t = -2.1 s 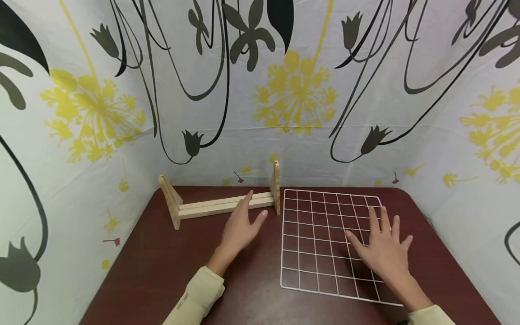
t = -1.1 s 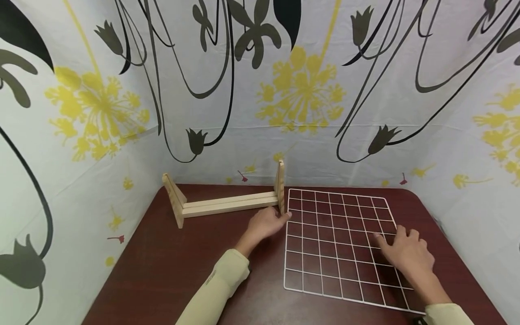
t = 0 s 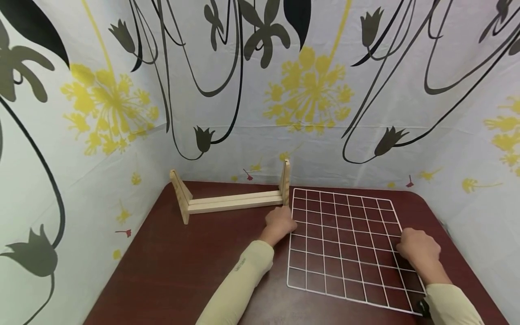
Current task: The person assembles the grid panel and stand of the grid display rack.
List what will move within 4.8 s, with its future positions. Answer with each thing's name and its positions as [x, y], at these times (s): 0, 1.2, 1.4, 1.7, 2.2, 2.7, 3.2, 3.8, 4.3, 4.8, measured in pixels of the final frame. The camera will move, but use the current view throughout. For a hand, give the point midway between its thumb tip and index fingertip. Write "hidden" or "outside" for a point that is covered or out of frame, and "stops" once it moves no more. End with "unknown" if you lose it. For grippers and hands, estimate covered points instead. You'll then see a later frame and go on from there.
white wire grid panel: [347, 241] [347, 240] [347, 241] [350, 241] [356, 233] [357, 221] [331, 213] [301, 206] [302, 199] [304, 201]
left hand: [295, 224] [298, 223] [299, 224] [300, 224] [299, 212] [296, 192] [271, 187] [247, 184] [238, 184] [237, 187]
right hand: [409, 247] [407, 244] [406, 243] [412, 244] [426, 235] [426, 224] [403, 213] [372, 205] [372, 202] unknown

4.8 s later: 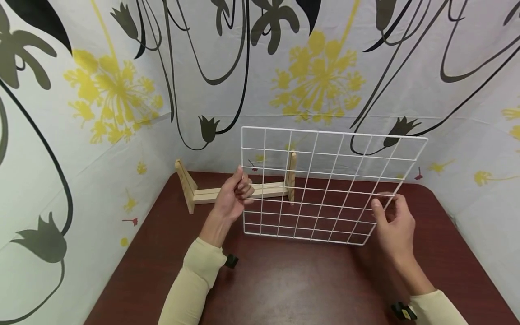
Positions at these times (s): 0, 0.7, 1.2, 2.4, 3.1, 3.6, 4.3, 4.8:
white wire grid panel: [312, 194] [318, 195] [322, 202] [323, 198] [329, 202] [330, 204] [330, 201] [333, 200]
wooden rack stand: [242, 192] [242, 192] [242, 192] [242, 192] [242, 192] [244, 193] [267, 191] [294, 189]
left hand: [243, 178] [247, 180] [248, 184] [209, 166] [192, 186] [195, 194] [221, 188] [247, 183]

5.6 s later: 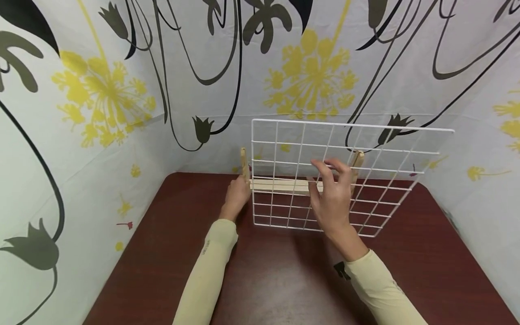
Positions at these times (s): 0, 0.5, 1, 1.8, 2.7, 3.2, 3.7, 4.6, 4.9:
white wire grid panel: [323, 188] [317, 152] [313, 114] [310, 101] [312, 100] [311, 97] [311, 98] [310, 100] [308, 101]
right hand: [317, 167] [303, 135] [299, 100] [291, 86] [296, 83] [294, 81] [295, 81] [297, 86] [296, 88]

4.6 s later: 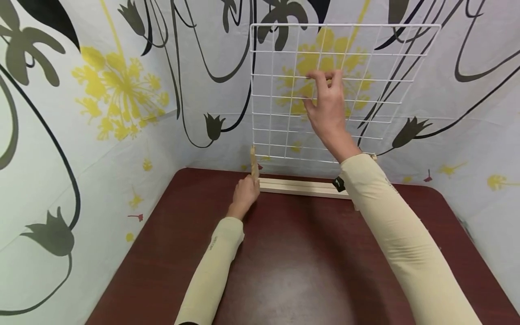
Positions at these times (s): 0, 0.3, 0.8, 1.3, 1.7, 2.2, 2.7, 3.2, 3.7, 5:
white wire grid panel: [323, 100] [322, 102] [320, 104] [323, 108] [323, 108] [321, 109] [321, 113] [319, 123] [317, 132] [315, 145]
left hand: [261, 182] [258, 172] [256, 125] [264, 115] [264, 116] [263, 116] [262, 123] [262, 131] [262, 137] [261, 147]
right hand: [311, 85] [310, 88] [310, 91] [313, 95] [317, 95] [412, 85] [395, 100] [390, 110] [387, 120] [381, 135]

